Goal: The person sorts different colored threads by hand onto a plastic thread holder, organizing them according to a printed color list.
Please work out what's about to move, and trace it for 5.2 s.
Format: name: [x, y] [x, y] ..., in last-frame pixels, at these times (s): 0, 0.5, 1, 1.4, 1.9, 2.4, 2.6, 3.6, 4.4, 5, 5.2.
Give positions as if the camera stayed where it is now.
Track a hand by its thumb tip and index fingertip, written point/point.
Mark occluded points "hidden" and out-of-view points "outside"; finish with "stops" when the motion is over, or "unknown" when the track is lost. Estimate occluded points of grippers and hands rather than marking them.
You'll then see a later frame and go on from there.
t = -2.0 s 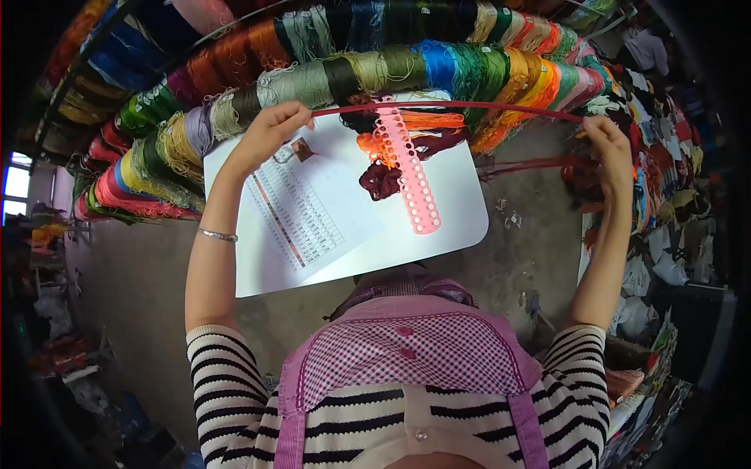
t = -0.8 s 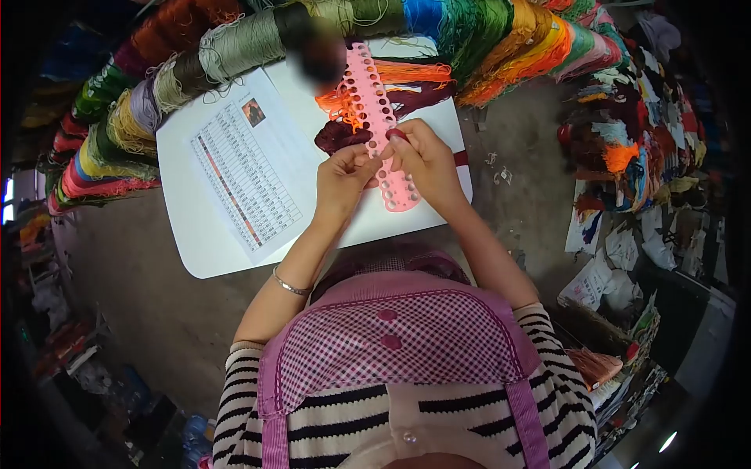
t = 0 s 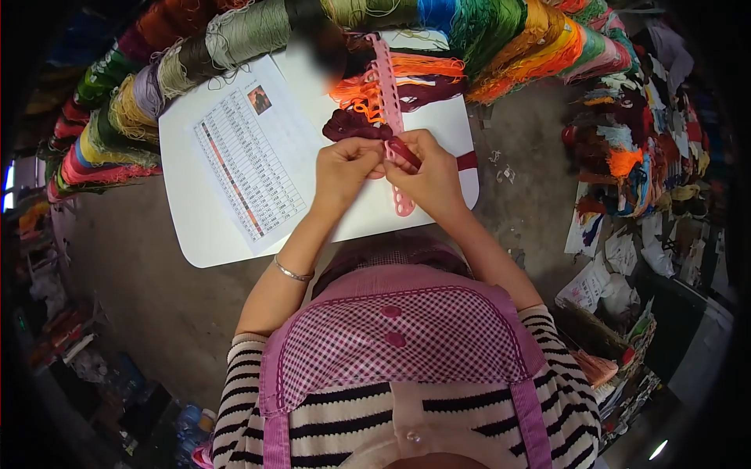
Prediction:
pink plastic thread holder with threads: [391, 123] [398, 134] [390, 125] [408, 123] [434, 125] [390, 122] [394, 120] [408, 117] stops
dark red thread bundle: [405, 152] [417, 155] [416, 156] [433, 142] [316, 191] [273, 216] [356, 170] [264, 112] stops
left hand: [373, 151]/[378, 145] [354, 148]/[364, 146] [388, 183]/[397, 178] [395, 162]/[396, 151] [212, 225]/[218, 222] [351, 193]/[357, 181] [323, 193]/[324, 189] unknown
right hand: [393, 165]/[401, 144] [394, 160]/[401, 140] [402, 163]/[405, 131] [414, 155]/[424, 128] [454, 163]/[421, 126] [385, 171]/[369, 143] [403, 142]/[385, 123] [431, 131]/[438, 100] [419, 120]/[418, 104] [434, 84]/[424, 72] [553, 137]/[553, 137]

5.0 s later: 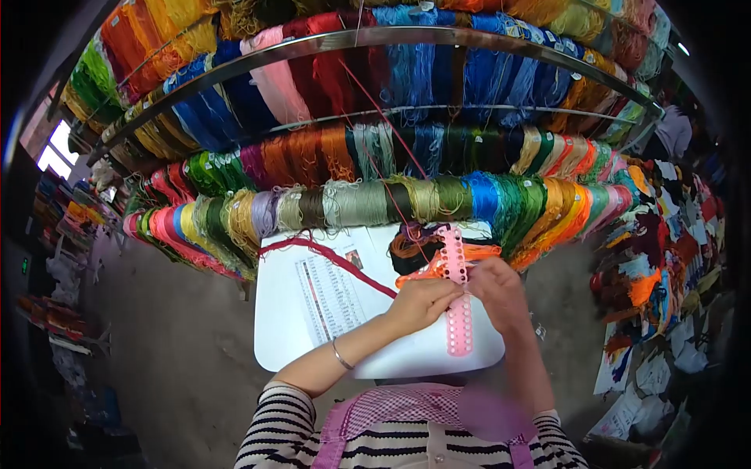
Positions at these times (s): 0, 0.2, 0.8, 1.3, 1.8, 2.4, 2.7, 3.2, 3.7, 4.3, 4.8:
pink plastic thread holder with threads: [456, 291] [456, 291] [456, 291] [455, 295] [456, 292] [454, 293] [452, 295] [442, 297] [412, 298] [373, 229] [373, 229]
thin red thread strand: [393, 131] [428, 120] [463, 323] [451, 316] [455, 317] [396, 305] [343, 291] [325, 298] stops
left hand: [455, 300]/[456, 295] [437, 314]/[442, 307] [439, 327]/[445, 323] [447, 326]/[452, 319] [432, 321]/[439, 321] [355, 305]/[355, 314] [247, 281]/[249, 278] [320, 344]/[316, 319] [312, 326]/[311, 304] [300, 162]/[299, 158] [304, 153]/[298, 156]
right hand: [476, 275]/[470, 266] [554, 298]/[554, 298] [485, 322]/[482, 319] [454, 327]/[458, 318] [446, 334]/[453, 322] [446, 335]/[455, 314] [445, 336]/[455, 315] [436, 337]/[444, 318] [407, 336]/[413, 318] [354, 302]/[354, 297] [334, 284]/[334, 280]

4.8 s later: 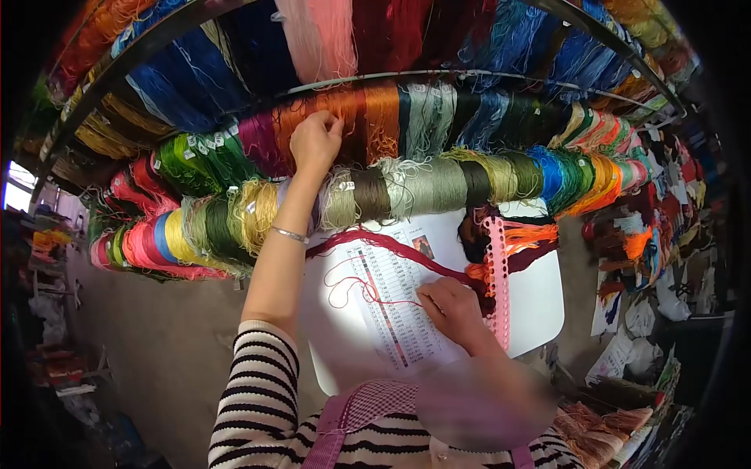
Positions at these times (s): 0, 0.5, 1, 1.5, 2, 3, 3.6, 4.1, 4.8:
rust orange thread bundle: [340, 127] [342, 146] [345, 151] [339, 144] [353, 143] [353, 155] [387, 181] [578, 369] [496, 264]
left hand: [340, 122]/[329, 125] [348, 182]/[342, 182] [341, 126]/[341, 130] [319, 129]/[322, 134] [345, 127]/[353, 129] [351, 147]/[356, 146] [342, 133]/[340, 136] [337, 142]/[334, 134] [341, 127]/[336, 122]
right hand: [425, 297]/[426, 293] [364, 133]/[357, 137] [350, 142]/[347, 144] [353, 144]/[353, 142] [365, 144]/[360, 148] [351, 122]/[342, 130] [426, 233]/[428, 243] [619, 366]/[613, 367] [474, 269]/[468, 273]

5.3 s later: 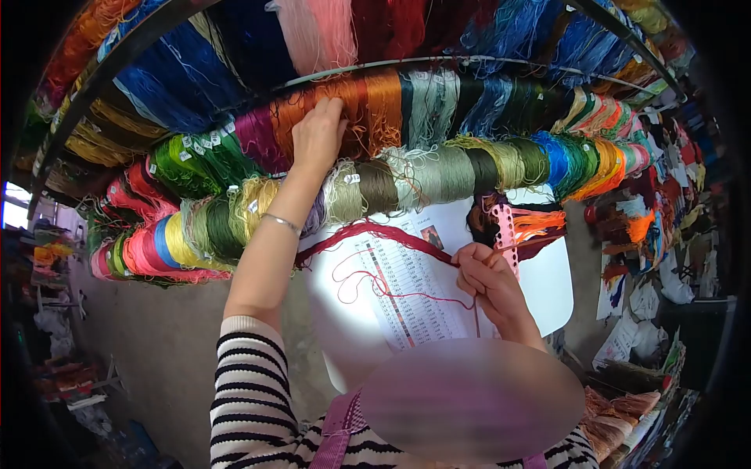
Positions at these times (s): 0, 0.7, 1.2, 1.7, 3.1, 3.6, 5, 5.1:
pink plastic thread holder with threads: [507, 249] [507, 249] [507, 249] [507, 249] [507, 249] [507, 249] [507, 274] [505, 274]
rust orange thread bundle: [499, 251] [484, 249] [414, 186] [426, 200] [592, 310] [558, 315] [518, 325] [519, 321]
left hand: [344, 121]/[336, 115] [351, 140]/[343, 142] [357, 213]/[348, 213] [390, 220]/[381, 216] [408, 181]/[399, 162] [475, 307]/[465, 313] [515, 330]/[517, 334] [516, 332]/[512, 335]
right hand: [464, 257]/[460, 262] [435, 249]/[426, 258] [371, 184]/[357, 183] [393, 198]/[380, 194] [609, 312]/[609, 319] [563, 313]/[561, 315] [511, 334]/[524, 311] [510, 333]/[524, 307]

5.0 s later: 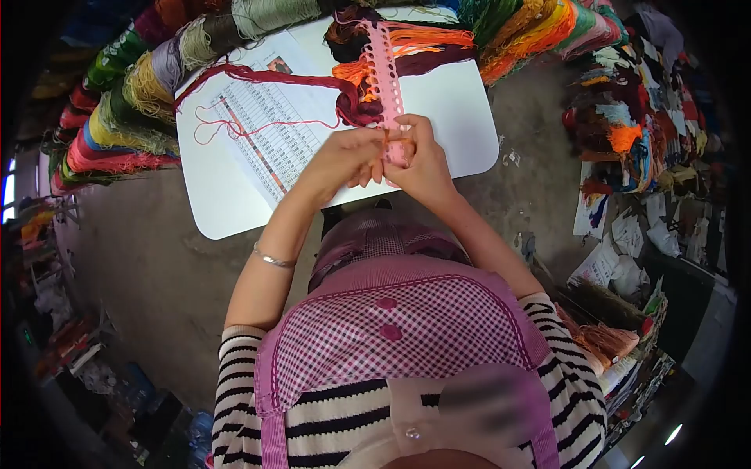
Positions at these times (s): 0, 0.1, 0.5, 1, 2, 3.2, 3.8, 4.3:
pink plastic thread holder with threads: [386, 94] [384, 95] [379, 97] [388, 99] [674, 97] [363, 82] [366, 99] [358, 90]
rust orange thread bundle: [393, 147] [399, 145] [280, 154] [265, 145] hidden hidden hidden hidden
left hand: [374, 144]/[382, 152] [386, 153]/[386, 161] [166, 169]/[170, 183] [259, 186]/[232, 165] [264, 185]/[246, 156] [250, 145]/[222, 127] [225, 139]/[193, 129] [319, 86]/[296, 55]
right hand: [384, 160]/[400, 129] [384, 160]/[401, 125] [385, 163]/[397, 126] [378, 155]/[400, 106] unknown

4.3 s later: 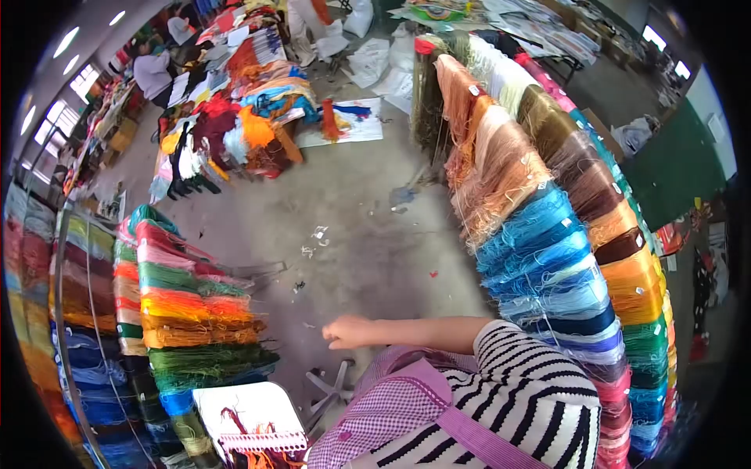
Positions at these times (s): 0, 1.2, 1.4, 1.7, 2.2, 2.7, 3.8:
pink plastic thread holder with threads: [264, 442] [257, 420] [260, 412] [254, 406] [242, 343] [273, 203] [154, 203]
printed color list sheet: hidden outside outside outside [219, 435] [198, 237] [179, 246]
rust orange thread bundle: hidden [296, 458] [293, 455] [289, 444] hidden hidden hidden
left hand: [263, 468]/outside outside outside outside [226, 450]/[216, 451] [208, 266]/[204, 256] [169, 248]/[170, 250]
right hand: [335, 350]/[331, 342] [276, 449]/[240, 443] [270, 438]/[231, 430] [263, 431]/[229, 418] [238, 320]/[238, 316] [264, 191]/[268, 194] [148, 175]/[150, 176]

